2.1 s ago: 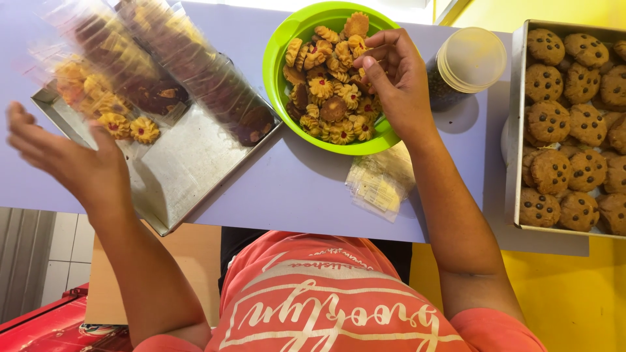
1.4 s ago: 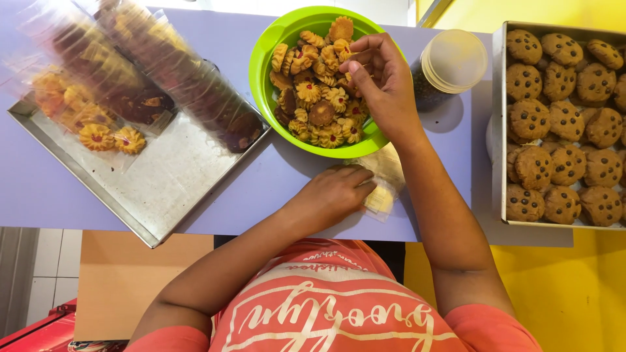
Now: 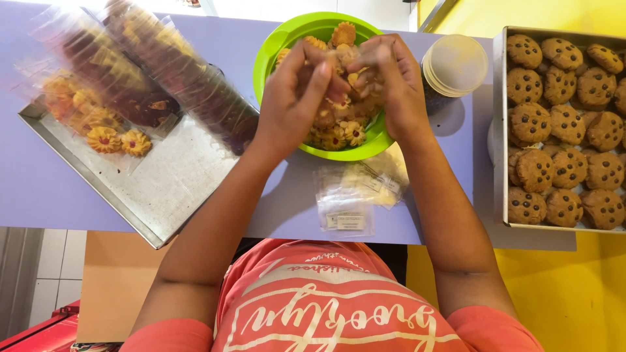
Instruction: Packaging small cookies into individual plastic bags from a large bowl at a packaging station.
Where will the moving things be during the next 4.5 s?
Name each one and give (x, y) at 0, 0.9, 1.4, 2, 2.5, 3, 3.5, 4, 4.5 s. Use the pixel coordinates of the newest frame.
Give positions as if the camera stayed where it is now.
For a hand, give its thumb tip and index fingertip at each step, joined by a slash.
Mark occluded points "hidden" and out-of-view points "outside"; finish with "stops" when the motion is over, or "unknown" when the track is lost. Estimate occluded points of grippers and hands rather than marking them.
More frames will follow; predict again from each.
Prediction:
clear plastic bag: (344, 78) (347, 75) (343, 66) (344, 52) (349, 53) (353, 57) (354, 55) (347, 61) (330, 50)
left hand: (329, 65)/(329, 76) (348, 88)/(341, 60) (331, 61)/(321, 65) (333, 63)/(330, 60) (334, 63)/(329, 62) (329, 56)/(338, 52) (342, 74)/(338, 45) (345, 80)/(363, 50) (322, 49)/(331, 38)
right hand: (380, 46)/(365, 53) (363, 56)/(364, 56) (350, 64)/(374, 54) (343, 69)/(354, 50) (346, 69)/(357, 73) (344, 78)/(348, 76) (353, 64)/(356, 65) (352, 71)/(338, 74) (357, 64)/(366, 44)

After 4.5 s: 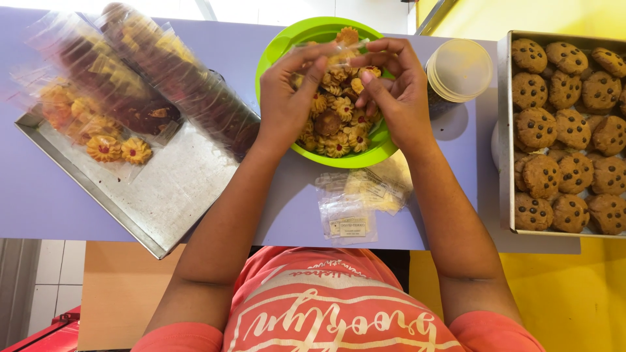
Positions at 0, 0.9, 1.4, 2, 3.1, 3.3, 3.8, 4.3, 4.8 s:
clear plastic bag: (335, 59) (311, 42) (311, 42) (314, 42) (316, 47) (319, 47) (337, 65) (343, 67) (346, 60)
flower cookie with dark brown base: (327, 123) (327, 123) (330, 118) (332, 118) (352, 79) (373, 62) (398, 46) (378, 55) (370, 65)
left hand: (327, 59)/(335, 47) (297, 45)/(309, 27) (298, 45)/(308, 25) (300, 47)/(310, 26) (299, 46)/(307, 24) (303, 51)/(311, 26) (336, 68)/(347, 46) (340, 71)/(347, 44) (349, 79)/(346, 33)
right hand: (362, 72)/(372, 52) (321, 132)/(325, 111) (322, 124)/(341, 106) (322, 125)/(336, 109) (356, 73)/(355, 62) (381, 58)/(380, 50) (410, 51)/(409, 42) (387, 56)/(387, 49) (383, 57)/(384, 53)

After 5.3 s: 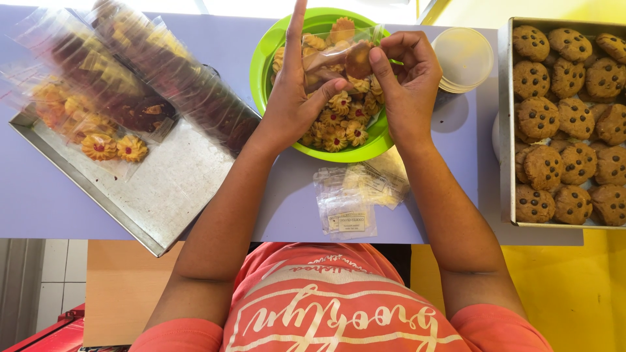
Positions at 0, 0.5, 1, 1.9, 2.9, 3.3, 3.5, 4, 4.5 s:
clear plastic bag: (338, 59) (325, 54) (320, 50) (325, 58) (327, 59) (324, 61) (317, 55) (301, 43) (308, 44)
flower cookie with dark brown base: (360, 60) (339, 59) (320, 55) (314, 62) (309, 65) (306, 67) (302, 63) (286, 54) (292, 56)
left hand: (351, 79)/(300, 4) (341, 70)/(291, 0) (343, 74)/outside (345, 80)/(287, 1) (339, 77)/(281, 2) (339, 78)/(282, 4) (336, 72)/(274, 3) (314, 54)/(253, 6) (325, 60)/(268, 9)
right hand: (372, 48)/(386, 49) (363, 62)/(355, 46) (350, 73)/(355, 47) (346, 74)/(335, 49) (350, 72)/(335, 62) (349, 75)/(332, 60) (356, 64)/(359, 39) (318, 134)/(325, 121) (319, 144)/(332, 133)

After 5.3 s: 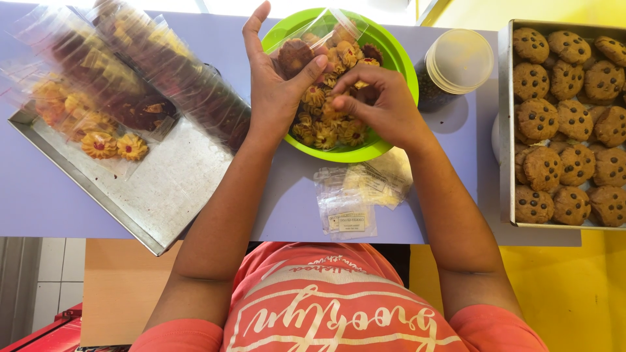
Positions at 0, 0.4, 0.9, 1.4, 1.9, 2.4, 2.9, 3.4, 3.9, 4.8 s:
clear plastic bag: (313, 45) (312, 44) (335, 59) (336, 61) (335, 59) (333, 65) (330, 65) (330, 75) (333, 82) (348, 73)
flower cookie with dark brown base: (294, 57) (294, 56) (315, 67) (319, 70) (317, 68) (313, 70) (308, 68) (309, 74) (311, 70) hidden
golden flower cookie: (336, 106) (359, 56) (403, 36) (375, 50) (377, 51) (359, 63) (345, 69) (344, 83) (338, 88) (356, 65)
left hand: (324, 61)/(270, 8) (326, 60)/(272, 7) (346, 80)/(302, 14) (347, 79)/(308, 15) (343, 77)/(305, 14) (347, 80)/(317, 16) (341, 72)/(308, 16) (340, 80)/(317, 25) (330, 78)/(312, 29) (356, 86)/(349, 64)
right hand: (329, 102)/(337, 97) (368, 55)/(373, 57) (408, 42)/(435, 25) (378, 54)/(392, 44) (381, 50)/(402, 39) (366, 57)/(387, 42) (367, 57)/(381, 45) (373, 67)/(361, 54) (344, 92)/(341, 73) (354, 72)/(363, 59)

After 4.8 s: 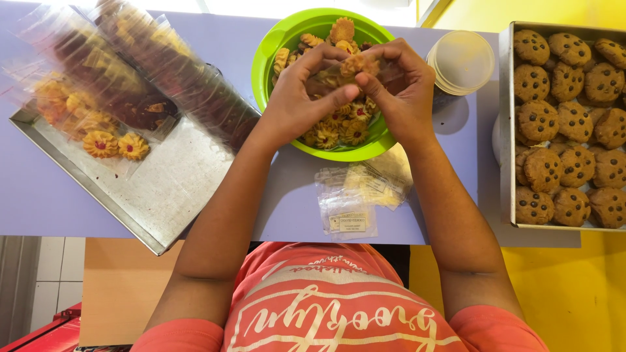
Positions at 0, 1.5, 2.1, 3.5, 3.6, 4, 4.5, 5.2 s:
clear plastic bag: (350, 74) (349, 69) (348, 72) (251, 62) (166, 80) (110, 151) (122, 156) (119, 148)
flower cookie with dark brown base: hidden (349, 87) (347, 87) (240, 62) (152, 79) (98, 150) (111, 150) (105, 146)
golden flower cookie: (358, 66) (353, 57) (351, 62) (270, 75) (199, 91) (133, 155) (140, 163) (138, 153)
left hand: (358, 88)/(351, 65) (329, 63)/(348, 56) (339, 68)/(351, 62) (215, 44)/(231, 48) (110, 62)/(132, 69) (71, 144)/(80, 151) (79, 139)/(91, 141) (74, 141)/(76, 138)
right hand: (356, 74)/(365, 60) (369, 61)/(382, 40) (369, 61)/(379, 60) (379, 51)/(391, 39) (385, 49)/(395, 38) (374, 54)/(385, 40) stops

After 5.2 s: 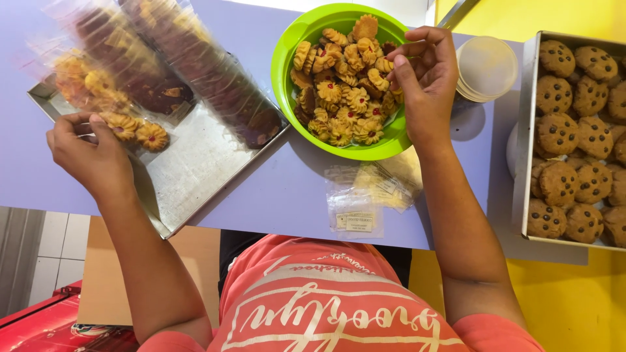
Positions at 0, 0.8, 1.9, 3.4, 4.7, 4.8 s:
clear plastic bag with label: (355, 212) (355, 212) (381, 192) (434, 153) (394, 201) (395, 196)
left hand: (91, 120)/(93, 118) (283, 171)/(283, 152) (361, 171)/(373, 164) (369, 198)/(386, 198) (389, 172)/(385, 168) (389, 170)/(386, 172)
right hand: (398, 55)/(410, 42) (396, 56)/(407, 43) (399, 56)/(408, 44) (488, 114)/(484, 96) (432, 161)/(454, 144) (430, 160)/(450, 144)

